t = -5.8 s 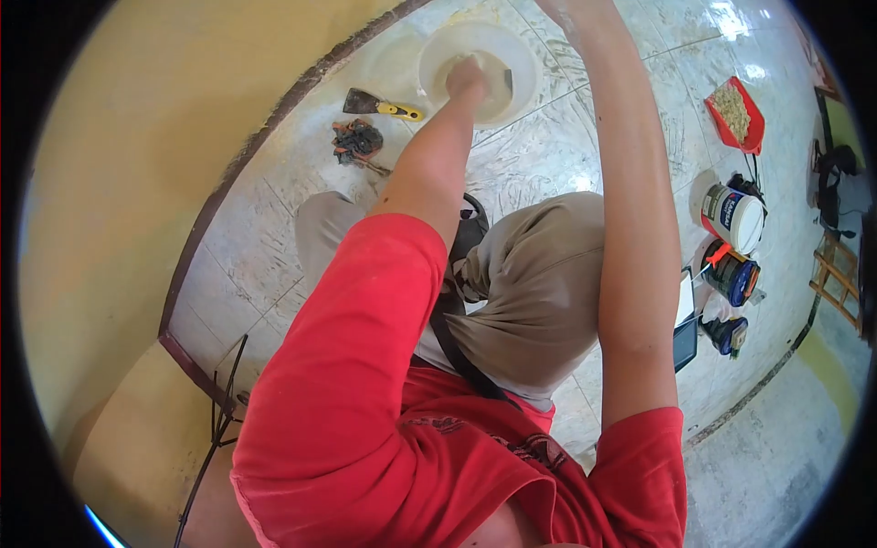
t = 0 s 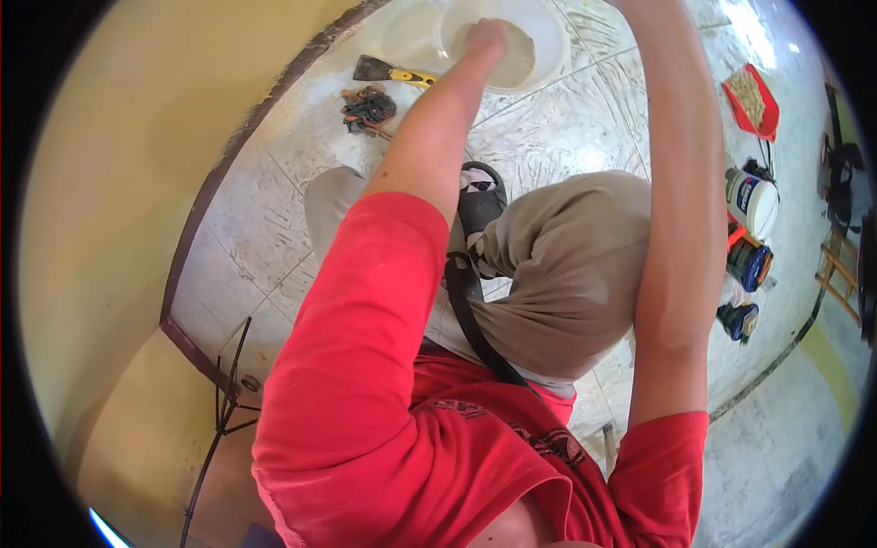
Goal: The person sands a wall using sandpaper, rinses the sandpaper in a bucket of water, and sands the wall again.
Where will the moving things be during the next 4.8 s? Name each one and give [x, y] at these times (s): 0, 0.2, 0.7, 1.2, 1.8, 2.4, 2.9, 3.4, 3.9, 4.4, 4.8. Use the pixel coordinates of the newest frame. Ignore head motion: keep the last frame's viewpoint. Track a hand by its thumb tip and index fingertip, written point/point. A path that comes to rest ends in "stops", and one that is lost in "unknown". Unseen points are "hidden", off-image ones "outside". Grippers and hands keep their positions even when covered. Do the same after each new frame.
folded piece of brown sandpaper: hidden hidden [492, 60] [500, 71] [490, 55] [469, 45] [477, 45] [487, 56] [502, 48] [490, 48] [488, 53]

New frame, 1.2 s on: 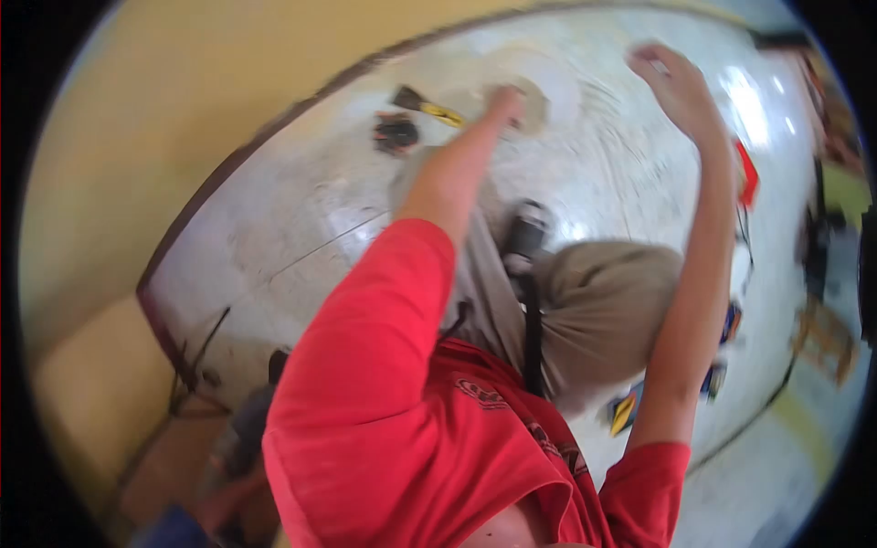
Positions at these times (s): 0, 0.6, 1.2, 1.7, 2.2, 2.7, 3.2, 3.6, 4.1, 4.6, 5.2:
folded piece of brown sandpaper: [515, 123] [510, 108] [496, 95] [500, 97] [506, 109] [520, 104] [510, 102] [508, 106] [500, 97] stops
left hand: [521, 115]/[520, 102] [516, 117]/[508, 115] [507, 100]/[497, 99] [502, 101]/[493, 104] [501, 100]/[489, 101] [503, 92]/[494, 96] [512, 97]/[499, 99] [504, 96]/[498, 98] [496, 89]/[498, 91] stops
right hand: [628, 60]/[634, 56] [564, 43]/[562, 38] [543, 73]/[541, 67] [534, 59]/[534, 54] [529, 56]/[531, 52] [527, 54]/[529, 50] [518, 51]/[520, 46] [515, 51]/[515, 46] stops

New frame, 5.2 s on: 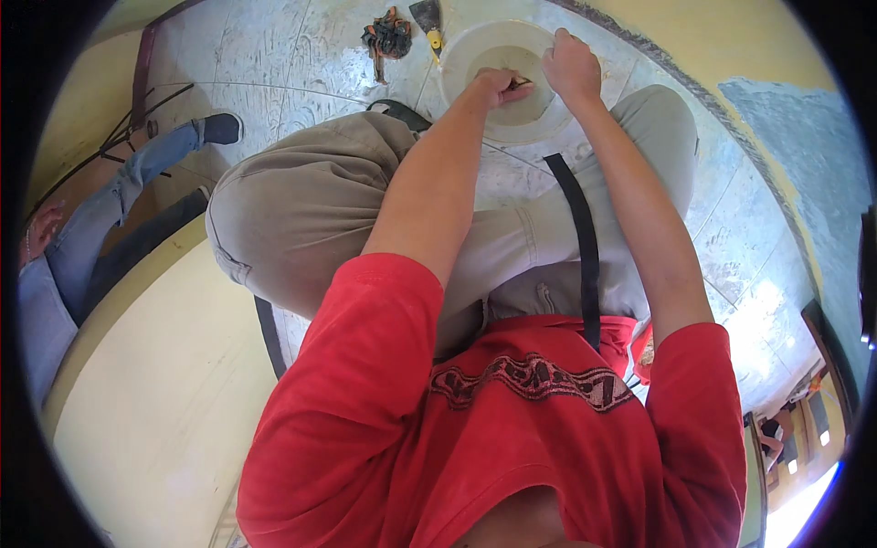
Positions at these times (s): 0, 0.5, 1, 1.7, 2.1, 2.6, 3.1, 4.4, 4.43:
left hand: [521, 72]/[524, 75] [513, 71]/[503, 67] [507, 63]/[508, 62] [507, 64]/[514, 69] [514, 63]/[517, 65] [506, 57]/[509, 66] [519, 69]/[507, 63] [527, 70]/[516, 65] [527, 70]/[517, 65]

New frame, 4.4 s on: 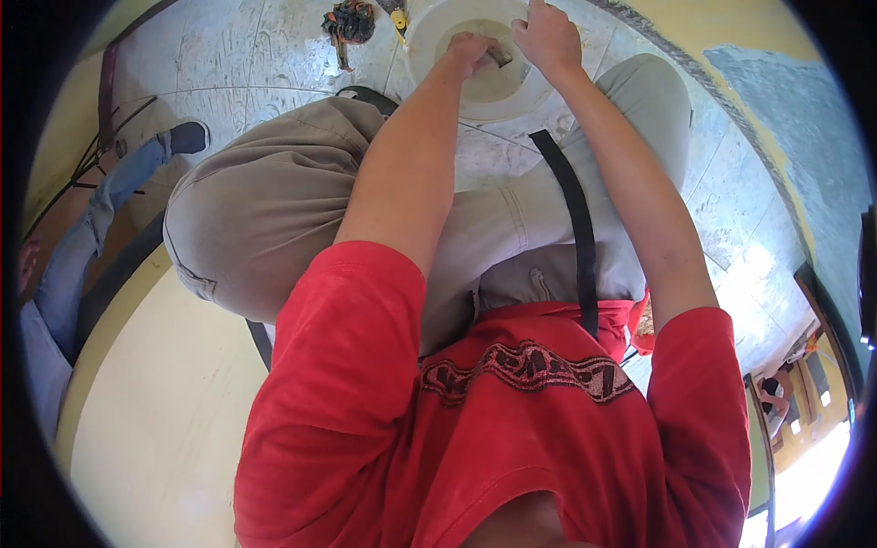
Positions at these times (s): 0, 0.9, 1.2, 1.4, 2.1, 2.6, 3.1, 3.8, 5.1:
left hand: [499, 43]/[488, 40] [482, 37]/[481, 36] [480, 35]/[480, 42] [486, 41]/[477, 40] [512, 48]/[500, 45] [501, 55]/[486, 51] [498, 49]/[485, 48] stops

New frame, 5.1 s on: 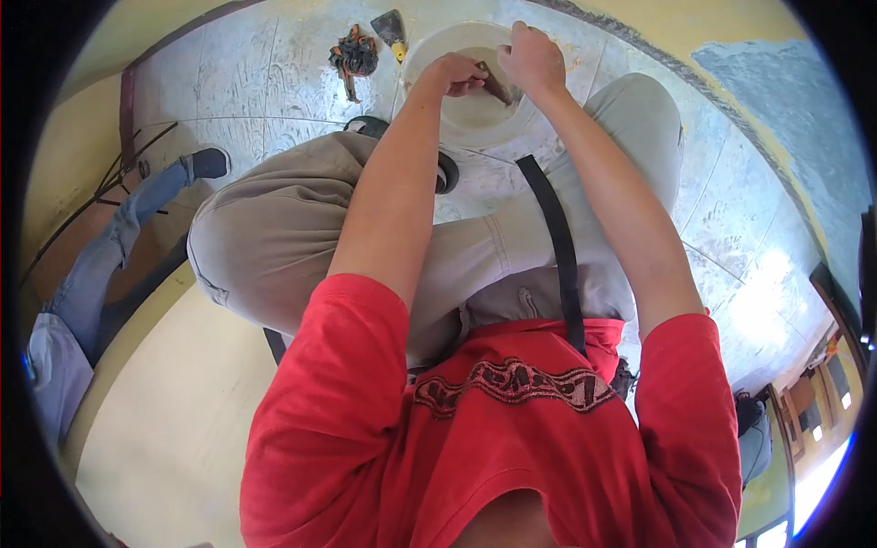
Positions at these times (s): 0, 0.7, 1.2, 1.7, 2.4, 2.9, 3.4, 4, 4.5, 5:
folded piece of brown sandpaper: [493, 84] [472, 67] [443, 75] [439, 81] [442, 87] [453, 83] [473, 81] [480, 58] outside outside
left hand: [486, 72]/[483, 72] [472, 65]/[467, 73] [438, 50]/[438, 49] [439, 56]/[444, 62] [450, 66]/[451, 75] [456, 72]/[452, 87] [470, 70]/[470, 77] [469, 59]/[472, 61] outside/[426, 0] outside
right hand: [505, 46]/[519, 40] [499, 41]/[517, 32] [469, 87]/[480, 92] [465, 99]/[474, 100] [467, 71]/[478, 74] [446, 10]/[461, 32] outside/[426, 1] outside outside outside

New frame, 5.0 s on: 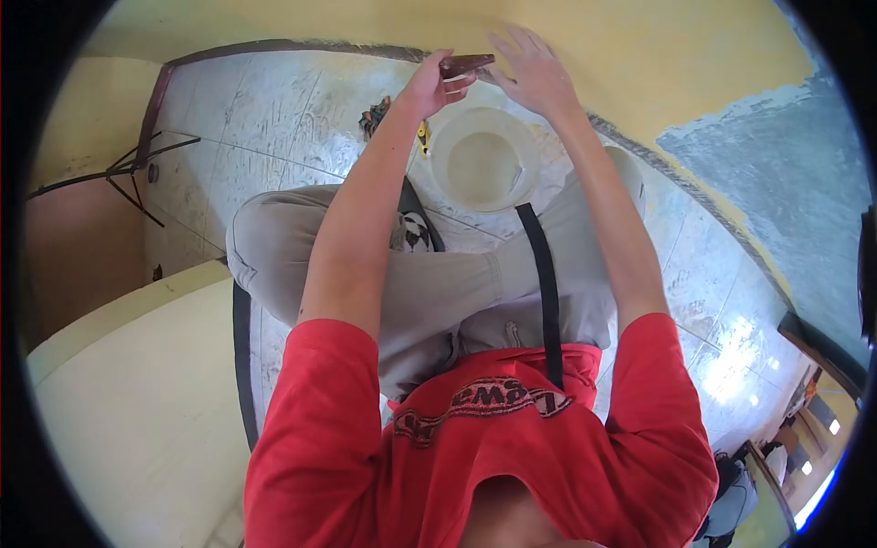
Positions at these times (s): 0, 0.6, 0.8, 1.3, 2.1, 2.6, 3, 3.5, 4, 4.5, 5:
folded piece of brown sandpaper: [466, 64] [499, 15] [516, 3] outside outside [164, 49] hidden hidden hidden hidden hidden
left hand: [454, 49]/[466, 57] [507, 57]/[497, 25] [510, 37]/[510, 0] [535, 43]/outside [505, 65]/[521, 62] [157, 47]/[194, 30] unknown
right hand: [503, 61]/[503, 35] outside outside [305, 28]/[231, 68] outside unknown

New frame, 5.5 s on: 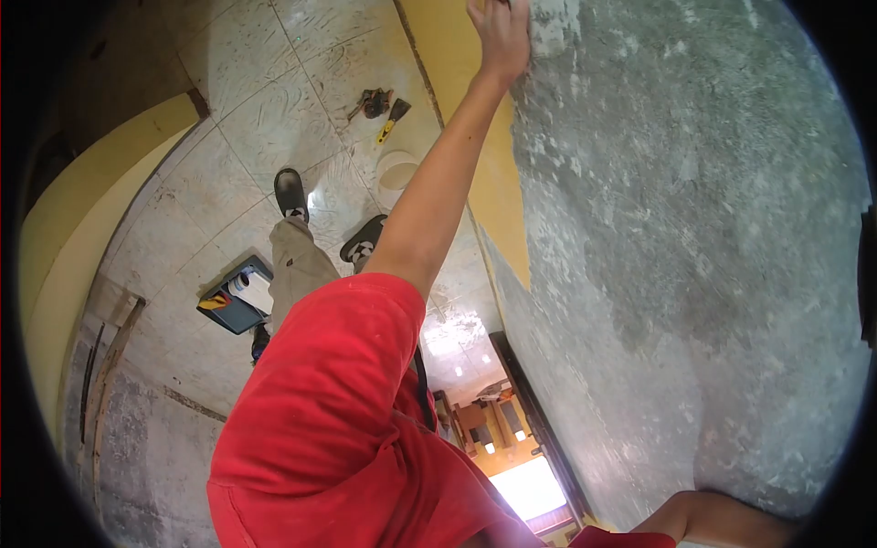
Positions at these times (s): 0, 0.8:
folded piece of brown sandpaper: outside [534, 15]

